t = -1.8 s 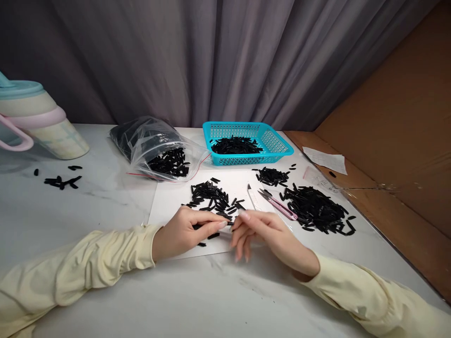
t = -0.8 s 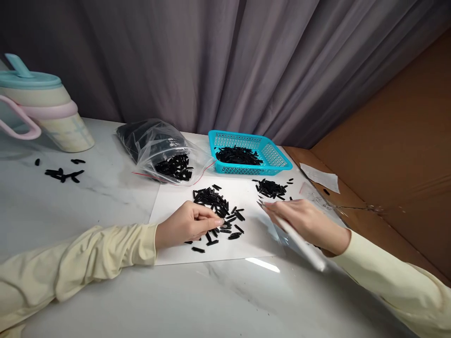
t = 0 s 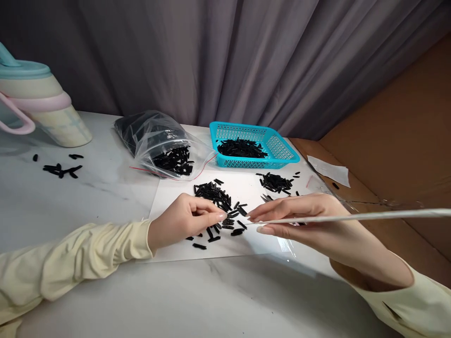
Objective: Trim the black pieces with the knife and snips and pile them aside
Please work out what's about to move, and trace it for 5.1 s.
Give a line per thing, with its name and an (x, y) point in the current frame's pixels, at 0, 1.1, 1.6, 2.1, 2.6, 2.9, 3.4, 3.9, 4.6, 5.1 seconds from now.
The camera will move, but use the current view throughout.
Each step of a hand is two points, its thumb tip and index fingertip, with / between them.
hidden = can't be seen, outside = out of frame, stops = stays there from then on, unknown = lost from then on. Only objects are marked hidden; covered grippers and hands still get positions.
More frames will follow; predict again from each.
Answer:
white craft knife: (349, 217) (327, 277) (321, 278) (283, 276) (336, 207) (343, 220) (341, 241) (335, 273) stops
right hand: (262, 229)/(263, 232) (253, 231)/(252, 243) (251, 231)/(252, 240) (247, 236)/(245, 246) (248, 214)/(270, 227) (248, 223)/(259, 233) (247, 224)/(263, 241) (252, 230)/(239, 223) stops

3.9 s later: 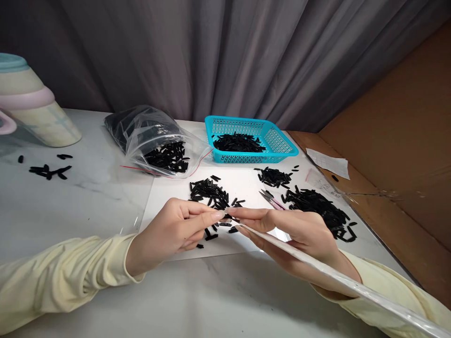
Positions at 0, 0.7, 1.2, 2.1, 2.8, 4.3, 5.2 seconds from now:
white craft knife: (338, 277) (338, 277) (338, 276) (340, 244) (332, 246) hidden (269, 220)
left hand: (222, 211)/(214, 233) (222, 212)/(221, 231) (222, 212)/(221, 230) (220, 214)/(217, 230) (217, 214)/(217, 229) (209, 186)/(224, 208) (224, 222)/(230, 225)
right hand: (249, 229)/(235, 223) (247, 229)/(233, 222) (248, 230)/(233, 223) (241, 216)/(252, 230) (235, 222)/(246, 234) unknown

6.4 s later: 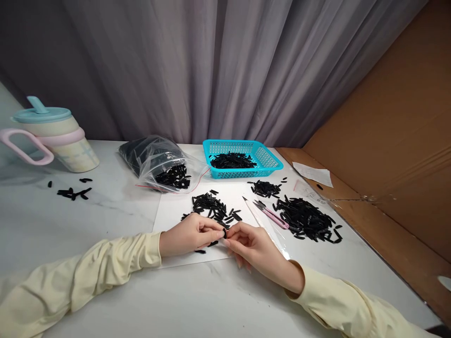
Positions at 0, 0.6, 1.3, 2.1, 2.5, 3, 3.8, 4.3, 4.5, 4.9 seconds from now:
left hand: (224, 234)/(226, 242) (225, 238)/(224, 244) (226, 234)/(227, 242) (224, 231)/(225, 238) (225, 232)/(226, 236) (224, 229)/(225, 234) (225, 229)/(224, 231) (223, 229)/(225, 231) (223, 230)/(226, 230) (223, 224)/(224, 231)
right hand: (223, 240)/(229, 242) (226, 242)/(224, 233) (227, 241)/(242, 247) (229, 239)/(233, 238) (231, 237)/(232, 238) (233, 228)/(234, 238) (233, 227)/(235, 236) stops

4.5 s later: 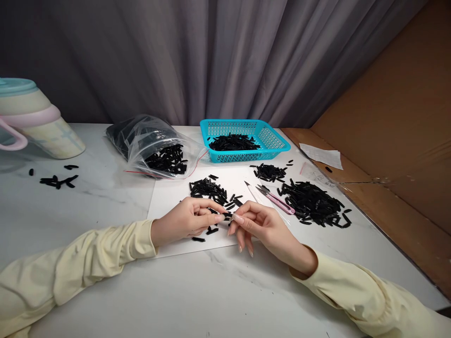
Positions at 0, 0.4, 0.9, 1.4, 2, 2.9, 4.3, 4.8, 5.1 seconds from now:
small black piece: hidden hidden hidden hidden hidden (222, 212) (237, 229) (234, 225) (232, 220)
left hand: (224, 217)/(226, 217) (224, 212)/(225, 218) (224, 214)/(226, 217) (225, 213)/(226, 215) (204, 178)/(222, 202) (215, 200)/(222, 207) (230, 232)/(232, 238) (227, 226)/(228, 230) (225, 220)/(226, 225)
right hand: (235, 216)/(239, 223) (233, 218)/(239, 222) (233, 220)/(238, 225) (233, 218)/(239, 223) (225, 167)/(217, 167) (232, 221)/(222, 213) (227, 238)/(242, 233) (225, 238)/(236, 227) (231, 227)/(238, 230)

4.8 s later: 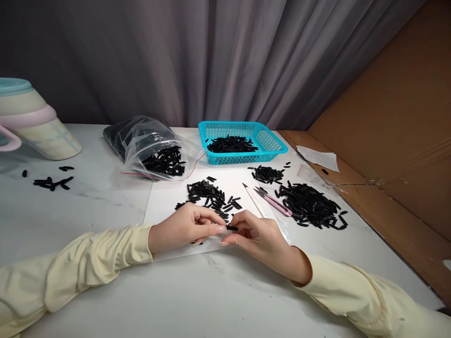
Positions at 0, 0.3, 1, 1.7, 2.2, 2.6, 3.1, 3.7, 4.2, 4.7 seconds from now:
white craft knife: (256, 207) (256, 207) (256, 207) (256, 207) (256, 207) (256, 207) (256, 207) (268, 197) (278, 187) (299, 197)
small black piece: (231, 227) (229, 223) (228, 223) (227, 220) (226, 220) (228, 220) (225, 217) (221, 212) (220, 210) (219, 207)
left hand: (225, 229)/(225, 233) (223, 223)/(224, 228) (224, 223)/(224, 225) (223, 222)/(225, 222) (221, 220)/(224, 219) (225, 220)/(228, 219) (223, 216)/(225, 228) (222, 209)/(213, 229) (222, 208)/(202, 226) (219, 205)/(212, 221)
right hand: (223, 241)/(234, 230) (228, 230)/(236, 233) (231, 228)/(234, 232) (232, 224)/(227, 229) (231, 224)/(226, 224) (232, 224)/(224, 224) (255, 200)/(252, 190) (278, 184)/(281, 180) (251, 206)/(255, 217) (240, 212)/(243, 215)

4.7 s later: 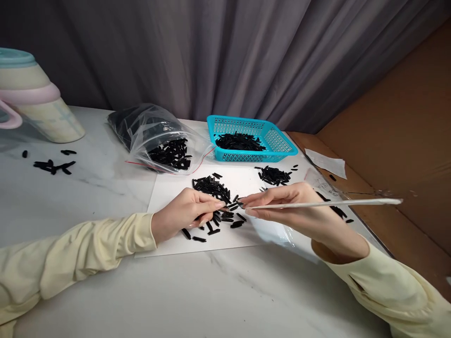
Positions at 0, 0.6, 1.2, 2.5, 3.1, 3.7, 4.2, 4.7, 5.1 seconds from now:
white craft knife: (321, 204) (304, 220) (303, 233) (292, 203) (290, 204) (288, 203) (302, 210) (303, 212) (301, 231)
right hand: (251, 213)/(253, 216) (237, 211)/(246, 220) (234, 210)/(245, 222) (235, 203)/(248, 212) (234, 203)/(245, 211) (236, 207)/(248, 214) (235, 205)/(251, 215) (234, 205)/(251, 216) (232, 207)/(243, 220)

